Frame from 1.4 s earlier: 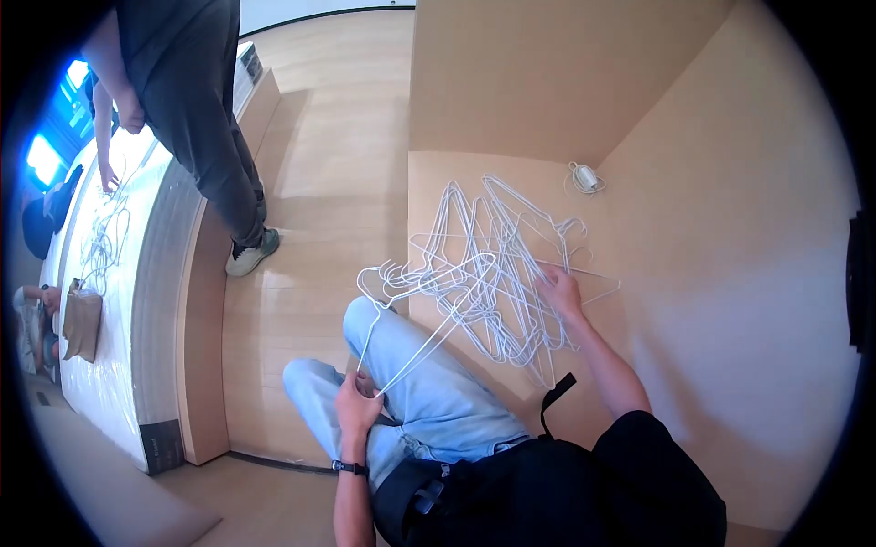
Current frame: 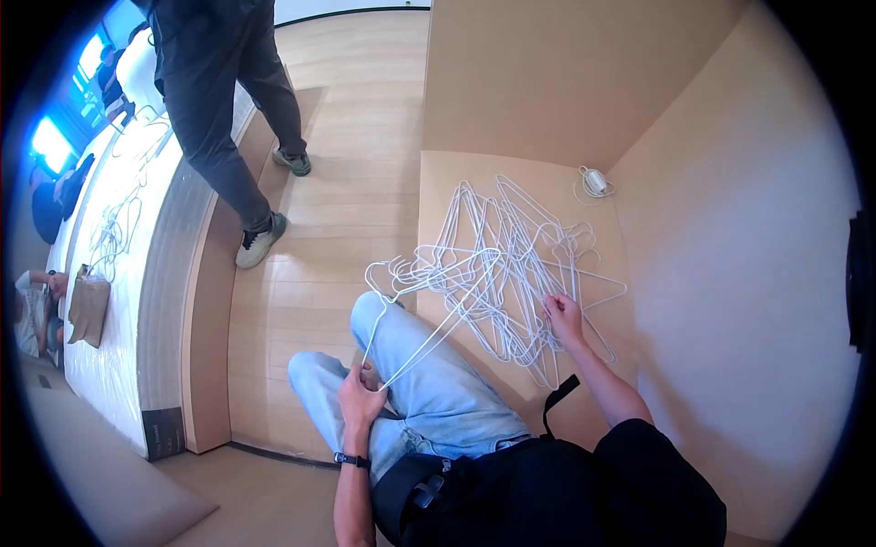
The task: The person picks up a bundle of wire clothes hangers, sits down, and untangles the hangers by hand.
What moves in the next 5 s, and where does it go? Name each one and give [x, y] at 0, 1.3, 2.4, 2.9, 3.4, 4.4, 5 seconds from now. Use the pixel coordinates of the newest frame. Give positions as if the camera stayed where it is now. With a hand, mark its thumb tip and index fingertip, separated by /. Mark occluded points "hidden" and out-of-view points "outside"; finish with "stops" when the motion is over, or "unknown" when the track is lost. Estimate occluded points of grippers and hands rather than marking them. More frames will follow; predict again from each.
bundle of white wire hangers: [424, 312] [415, 306] [419, 322] [427, 342] [429, 342] [443, 356] [437, 365]
white wire hanger: [517, 260] [515, 291] [527, 249] [443, 337] [438, 338] hidden hidden
left hand: [380, 384]/[368, 372] [378, 382]/[363, 367] [371, 376]/[347, 354] [387, 381]/[369, 359] [386, 380]/[370, 360] [391, 390]/[383, 363] [390, 400]/[393, 360]
right hand: [546, 296]/[543, 304] [534, 339]/[535, 355] [554, 276]/[550, 272] [483, 309]/[477, 304] [497, 300]/[494, 297] [442, 325]/[448, 319] [442, 328]/[441, 323]

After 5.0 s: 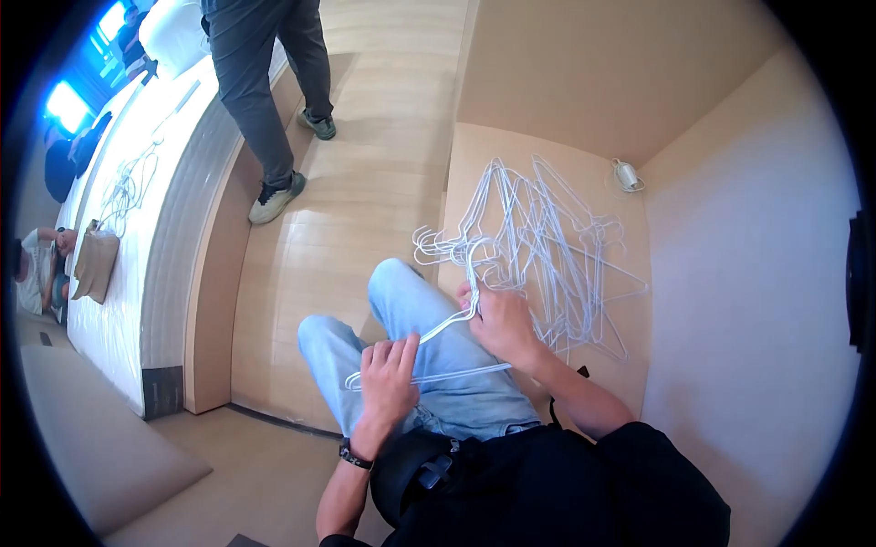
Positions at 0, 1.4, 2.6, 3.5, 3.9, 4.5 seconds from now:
bundle of white wire hangers: [458, 342] [469, 324] stops
white wire hanger: hidden [580, 221] [575, 216] [572, 209] [574, 209] [572, 246]
left hand: [406, 374]/[414, 333] [403, 376]/[394, 337] stops
right hand: [468, 304]/[466, 299] [578, 270]/[597, 247] [568, 269]/[581, 255] [560, 255]/[570, 252] [570, 260]/[574, 259] [576, 287]/[582, 282]

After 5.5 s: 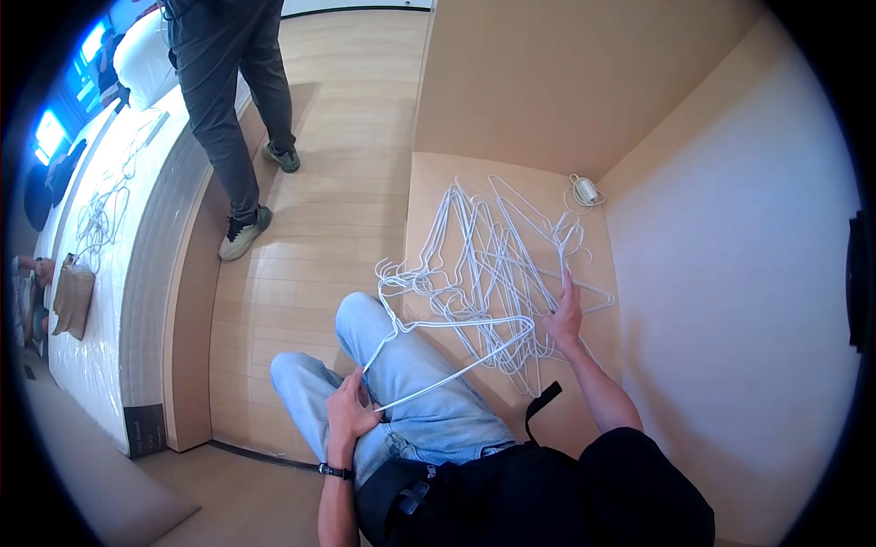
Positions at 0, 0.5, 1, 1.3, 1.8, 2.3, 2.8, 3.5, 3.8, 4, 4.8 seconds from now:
bundle of white wire hangers: [434, 349] [434, 350] [432, 347] [421, 351] [417, 353] [415, 353] [417, 358] [413, 375] [394, 376] [393, 379] [378, 402]
white wire hanger: [545, 257] [576, 170] [533, 211] [426, 341] [432, 350] [424, 353] hidden hidden hidden hidden hidden
white wire hanger: hidden [636, 244] [452, 247] [429, 348] [436, 354] [427, 356] hidden hidden hidden hidden hidden
left hand: [376, 405]/[363, 368] [376, 404]/[363, 369] [376, 404]/[362, 368] [375, 401]/[362, 365] [373, 402]/[356, 369] [374, 406]/[357, 367] [374, 410]/[354, 370] [376, 409]/[365, 375] [361, 402]/[350, 367] [377, 399]/[357, 368] [369, 388]/[354, 384]
right hand: [550, 314]/[567, 270] [538, 281]/[570, 233] [532, 298]/[555, 236] [512, 332]/[489, 287] [507, 355]/[482, 292] [484, 367]/[456, 308] [486, 364]/[454, 312] [420, 361]/[415, 333] [393, 349]/[403, 344] [394, 356]/[405, 351] [366, 374]/[373, 369]

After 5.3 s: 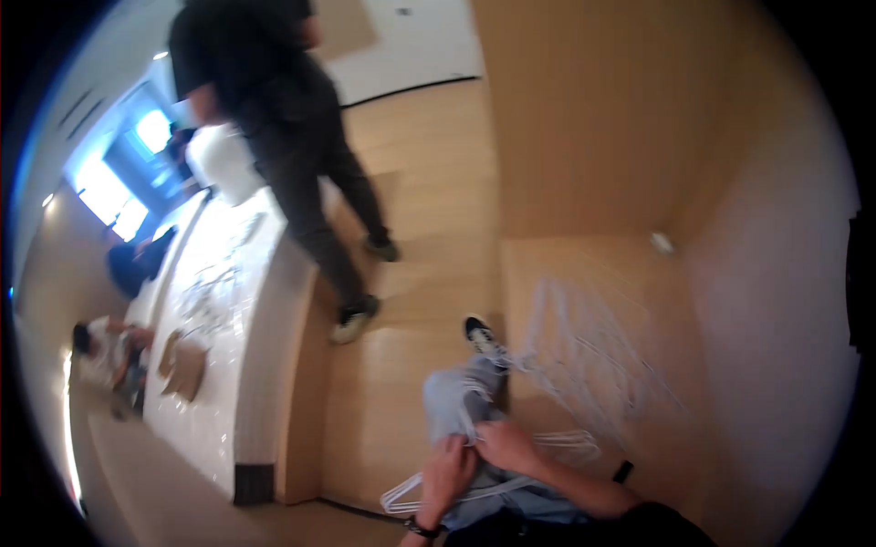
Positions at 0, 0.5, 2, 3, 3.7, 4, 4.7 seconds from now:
bundle of white wire hangers: [482, 462] [501, 465] stops
white wire hanger: hidden [625, 319] [633, 337] [638, 316] [506, 440] [516, 441] [536, 434]
white wire hanger: hidden [629, 303] [629, 303] [636, 302] [491, 426] [502, 419] [535, 398]
left hand: [471, 450]/[465, 443] [424, 471]/[423, 465] [422, 486]/[421, 480] [424, 484]/[424, 478] [420, 480]/[423, 474] stops
right hand: [475, 441]/[483, 438] [507, 441]/[513, 434] [635, 371]/[644, 361] [641, 367]/[646, 367] [584, 458]/[589, 451] [584, 459]/[587, 453] [593, 451]/[598, 448]

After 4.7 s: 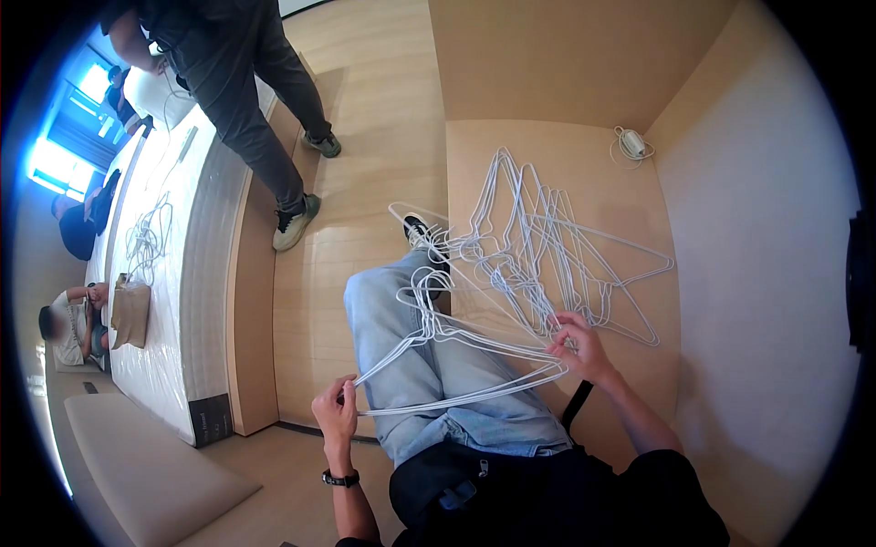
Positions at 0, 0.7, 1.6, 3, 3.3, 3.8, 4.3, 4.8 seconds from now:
white wire hanger: [479, 321] [570, 228] [583, 207] [445, 361] [450, 359] [466, 361] [474, 365] [448, 365]
white wire hanger: [472, 271] [501, 231] stops
left hand: [349, 381]/[351, 377] [348, 381]/[350, 378] [347, 382]/[350, 380] [341, 394]/[347, 386] [344, 394]/[349, 387] [352, 389]/[353, 389] [355, 386]/[353, 393] [356, 388]/[349, 397]
right hand: [551, 350]/[558, 347] [590, 308]/[588, 306] [589, 278]/[581, 284] [527, 355]/[526, 341] [539, 347]/[539, 339] [554, 351]/[552, 346] [565, 353]/[564, 349] [525, 352]/[521, 335]

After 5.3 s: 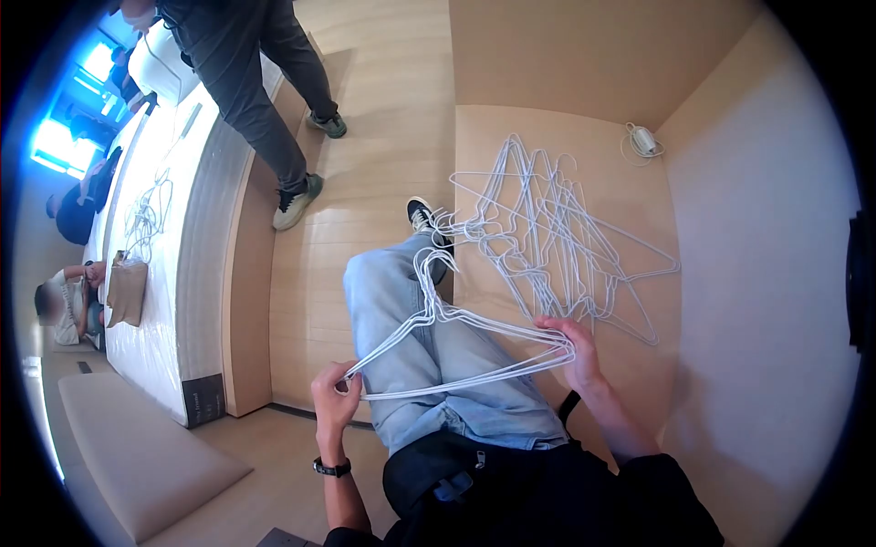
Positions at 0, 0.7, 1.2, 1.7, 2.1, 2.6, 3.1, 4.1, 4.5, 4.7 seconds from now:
white wire hanger: [517, 213] [517, 213] [522, 210] [533, 201] [525, 260] [457, 345] [449, 352] hidden hidden hidden
left hand: [356, 374]/[356, 365] [360, 371]/[358, 371] [360, 372]/[359, 371] [360, 371]/[359, 371] [352, 378]/[358, 366] [345, 375]/[360, 364] [361, 377]/[359, 364] [332, 389]/[341, 368] stops
right hand: [565, 322]/[547, 324] [566, 302]/[560, 308] [581, 255]/[597, 228] [577, 257]/[595, 241] [574, 312]/[591, 287] [550, 369]/[566, 335] [530, 372]/[531, 327] [540, 344]/[532, 332] [562, 323]/[547, 337] [566, 321]/[558, 341]

